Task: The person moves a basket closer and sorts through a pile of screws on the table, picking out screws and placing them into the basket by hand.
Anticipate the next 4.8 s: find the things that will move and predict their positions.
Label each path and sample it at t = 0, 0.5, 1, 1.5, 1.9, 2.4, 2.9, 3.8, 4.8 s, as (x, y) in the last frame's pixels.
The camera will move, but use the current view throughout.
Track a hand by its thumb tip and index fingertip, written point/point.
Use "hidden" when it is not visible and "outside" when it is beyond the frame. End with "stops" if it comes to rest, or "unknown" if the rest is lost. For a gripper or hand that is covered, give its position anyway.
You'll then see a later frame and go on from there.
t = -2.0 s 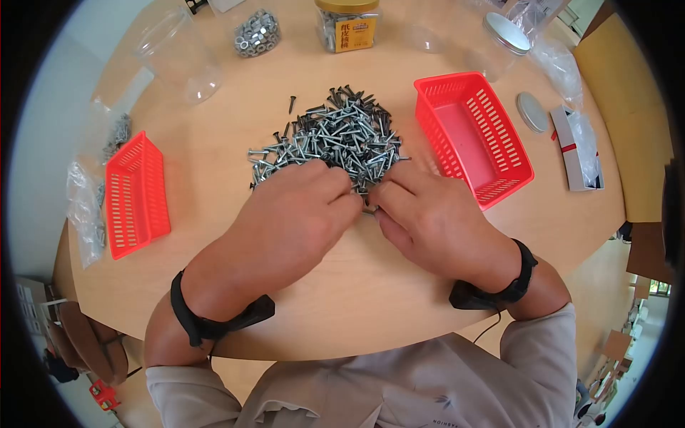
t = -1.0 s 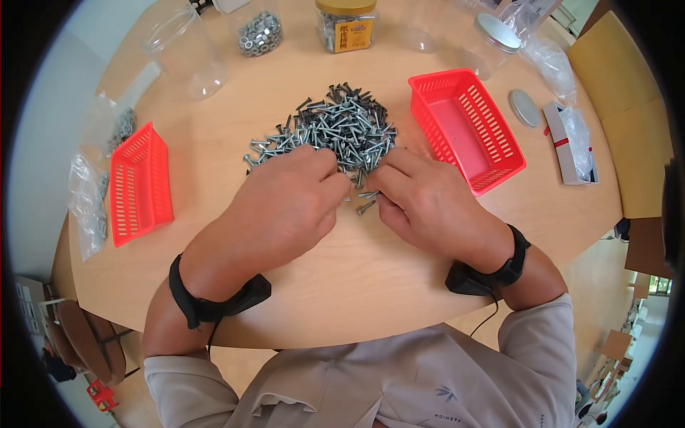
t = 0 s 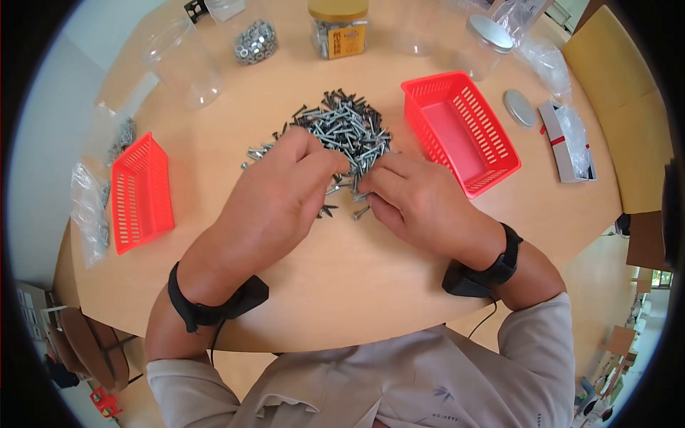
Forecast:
red plastic basket: (459, 133) (459, 133) (459, 133) (459, 133) (459, 133) (459, 133) (459, 133) (469, 253) (333, 313)
pile of silver and black screws: (336, 133) (336, 133) (336, 133) (336, 133) (336, 133) (336, 133) (336, 133) (336, 133) (317, 155)
few silver screws: hidden hidden (356, 184) (467, 145) (466, 144) (469, 144) (362, 320) stops
left hand: (322, 183)/(338, 168) (323, 205)/(330, 188) (319, 204)/(321, 198) (322, 202)/(320, 197) (332, 202)/(328, 199) (444, 121)/(439, 111) (447, 112)/(453, 102) (358, 219)/(370, 206) (299, 230)/(300, 157)
right hand: (378, 202)/(368, 189) (381, 202)/(383, 195) (376, 195)/(367, 181) (466, 145)/(467, 139) (467, 144)/(465, 138) (471, 144)/(467, 139) (487, 114)/(474, 106) (492, 307)/(485, 300) (347, 220)/(328, 144)

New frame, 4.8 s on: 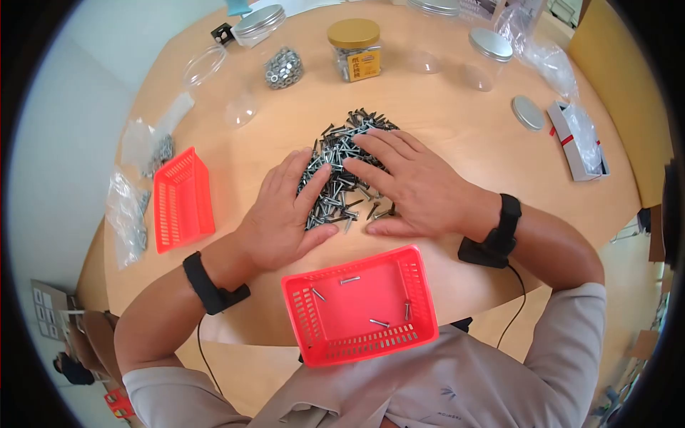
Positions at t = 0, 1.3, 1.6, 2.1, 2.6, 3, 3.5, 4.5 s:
pile of silver and black screws: (345, 169) (377, 151) (375, 140) (368, 139) (372, 138) (383, 132) stops
small bunch of silver screws: hidden hidden hidden hidden hidden hidden (348, 180) (362, 179)
left hand: (330, 233)/(330, 168) (349, 134)/(349, 118) (356, 180)/(364, 154) (328, 162)/(329, 149) (339, 189)/(342, 172) (339, 189)/(346, 175) (336, 185)/(338, 174) (351, 181)/(358, 169)
right hand: (372, 222)/(353, 156) (384, 118)/(386, 103) (395, 170)/(389, 152) (396, 177)/(384, 158) (416, 164)/(409, 151) (418, 166)/(410, 159) (425, 174)/(421, 169) (433, 193)/(428, 187)

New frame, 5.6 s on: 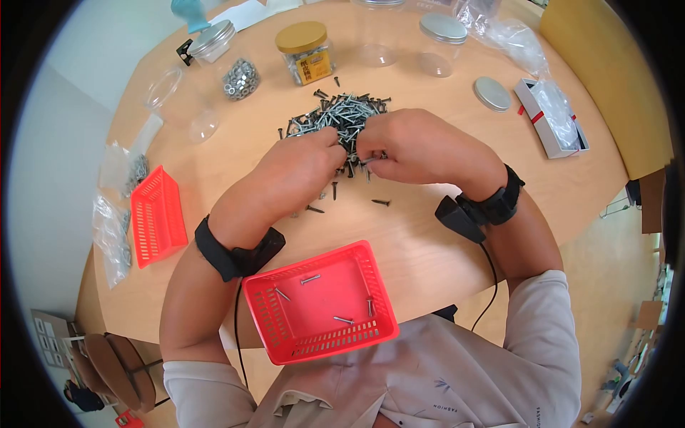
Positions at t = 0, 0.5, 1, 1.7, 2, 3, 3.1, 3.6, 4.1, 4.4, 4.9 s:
small bunch of silver screws: (374, 159) hidden hidden (380, 152) (382, 156) (392, 169) (391, 166) (385, 172) (383, 168) (377, 179) (374, 179)
small bunch of silver screws: hidden (314, 186) (312, 188) (314, 200) (315, 202) (324, 199) stops
left hand: (331, 170)/(333, 167) (302, 185)/(302, 175) (300, 194)/(304, 182) (300, 199)/(307, 189) (301, 201)/(307, 193) stops
right hand: (380, 161)/(370, 155) (375, 171)/(376, 168) (374, 161)/(371, 155) (387, 151)/(380, 147) (392, 161)/(387, 159) (389, 178)/(379, 167) (387, 174)/(379, 163) (379, 176)/(370, 167) (377, 173)/(367, 167) (374, 183)/(359, 177) (376, 181)/(366, 175)

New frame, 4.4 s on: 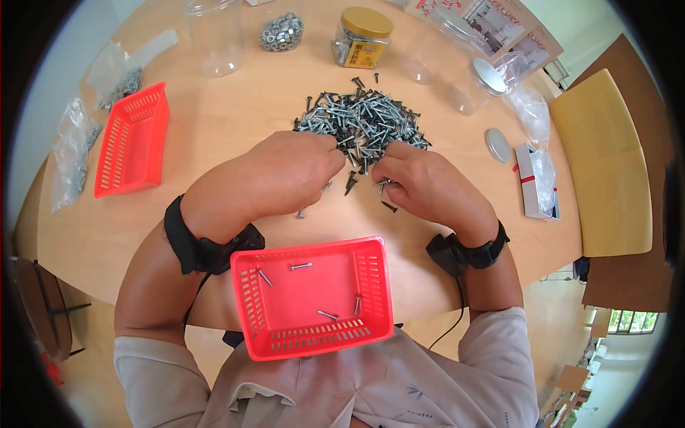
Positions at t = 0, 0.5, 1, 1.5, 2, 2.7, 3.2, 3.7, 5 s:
red plastic basket: (312, 299) (312, 299) (312, 299) (312, 304) (337, 279) stops
small bunch of silver screws: (385, 183) (381, 181) (378, 284) (365, 265) (354, 249) stops
small bunch of silver screws: (326, 185) (330, 183) (344, 194) (329, 256) (328, 260) (326, 266) stops
left hand: (316, 181)/(320, 174) (318, 180)/(320, 175) (313, 190)/(319, 178) (291, 260)/(293, 251) (306, 277)/(311, 262) (323, 224)/(321, 208) (293, 204)/(313, 161) (321, 171)/(321, 162) (311, 191)/(316, 180)
right hand: (392, 186)/(380, 175) (393, 185)/(386, 176) (398, 267)/(396, 257) (362, 304)/(350, 290) (401, 210)/(395, 202) (394, 173)/(393, 161) (366, 190)/(360, 176) (408, 169)/(405, 161) (390, 171)/(384, 159)

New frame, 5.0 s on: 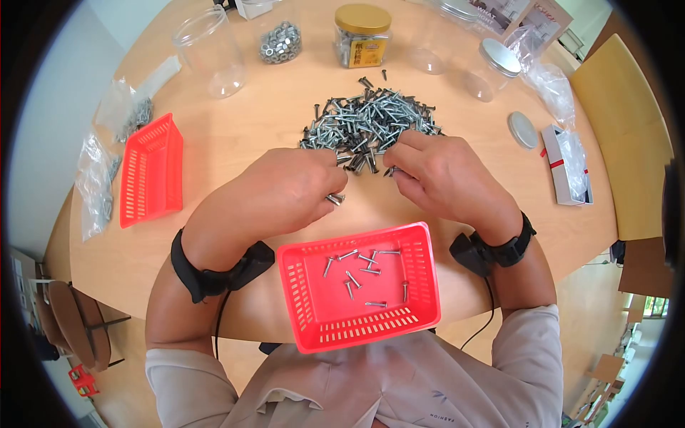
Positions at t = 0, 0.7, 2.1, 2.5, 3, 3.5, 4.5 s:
few silver screws: (335, 199) (333, 198) (354, 298) hidden hidden hidden hidden
small bunch of silver screws: hidden hidden hidden hidden (267, 150) (286, 157) (325, 172)
left hand: (326, 203)/(329, 191) (314, 197)/(319, 184) (342, 290)/(356, 271) (304, 186)/(306, 180) (261, 154)/(263, 143) (264, 149)/(263, 147) (312, 173)/(318, 163)

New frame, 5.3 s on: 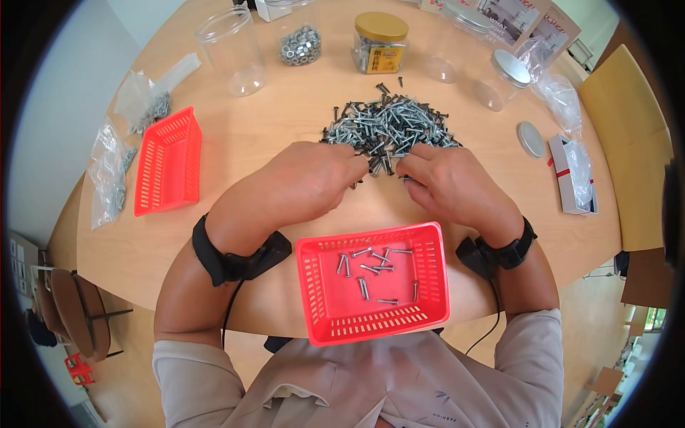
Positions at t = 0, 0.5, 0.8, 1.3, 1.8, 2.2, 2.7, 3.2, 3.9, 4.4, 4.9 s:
small bunch of silver screws: (352, 185) (354, 184) (354, 184) (353, 188) (358, 189) (362, 189) (358, 189) (361, 191) (357, 196) (345, 171) (335, 179)
left hand: (339, 189)/(349, 178) (335, 184)/(339, 174) (336, 188)/(338, 178) (343, 186)/(342, 180) (337, 184)/(339, 178) (352, 188)/(353, 179) (348, 192)/(354, 176) (346, 189)/(348, 180) (346, 193)/(348, 185) (329, 172)/(332, 161) (326, 176)/(329, 170)

